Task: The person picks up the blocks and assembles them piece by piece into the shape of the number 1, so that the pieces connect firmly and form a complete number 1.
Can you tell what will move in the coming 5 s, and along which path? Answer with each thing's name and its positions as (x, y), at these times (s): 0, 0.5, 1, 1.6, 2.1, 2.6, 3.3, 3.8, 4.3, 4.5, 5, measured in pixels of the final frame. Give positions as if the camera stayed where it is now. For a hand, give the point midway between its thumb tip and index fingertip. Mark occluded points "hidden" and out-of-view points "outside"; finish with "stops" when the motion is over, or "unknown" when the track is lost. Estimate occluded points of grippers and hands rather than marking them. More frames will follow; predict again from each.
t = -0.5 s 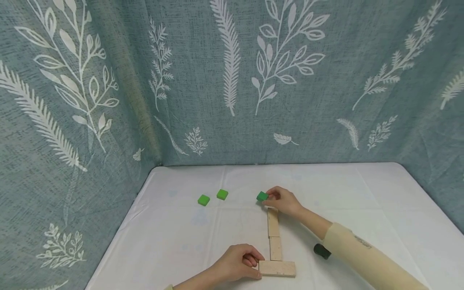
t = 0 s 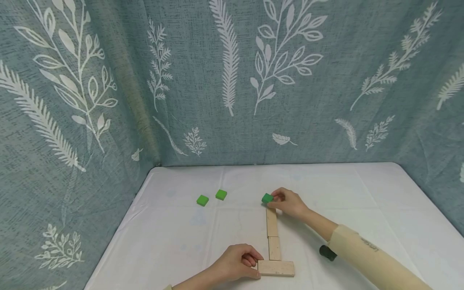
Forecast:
left hand: (251, 264) (251, 264) (251, 264) (251, 265) (251, 265) (251, 265) (249, 252) (238, 224) (227, 205) (223, 201) (215, 194)

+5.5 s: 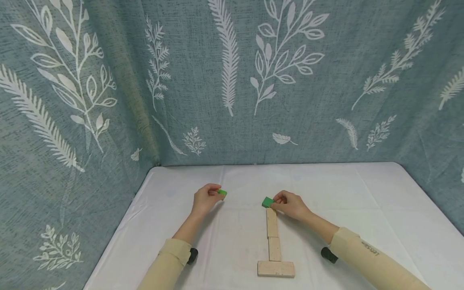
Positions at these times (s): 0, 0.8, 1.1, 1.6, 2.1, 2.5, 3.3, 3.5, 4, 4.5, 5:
light green square block: (222, 193) (221, 193) (223, 194) (231, 197) (238, 200) (246, 202) (255, 206) stops
left hand: (213, 190) (215, 191) (217, 192) (224, 194) (230, 197) (238, 199) (248, 203) stops

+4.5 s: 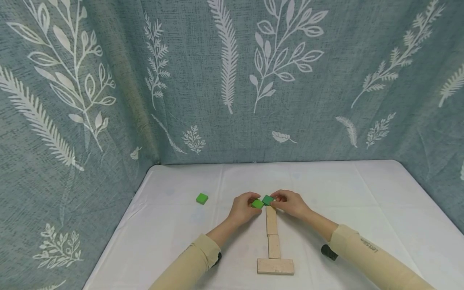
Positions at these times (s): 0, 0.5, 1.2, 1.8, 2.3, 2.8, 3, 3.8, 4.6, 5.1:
left hand: (251, 202) (251, 202) (249, 197) (240, 192) (229, 192) (217, 193) (210, 193) (191, 189) (193, 195) (195, 197)

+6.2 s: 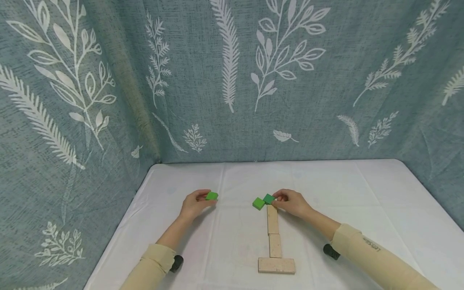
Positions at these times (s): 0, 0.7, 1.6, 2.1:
light green square block: (212, 196) (226, 200) (242, 202) (246, 204)
left hand: (204, 194) (219, 198) (234, 199) (238, 203)

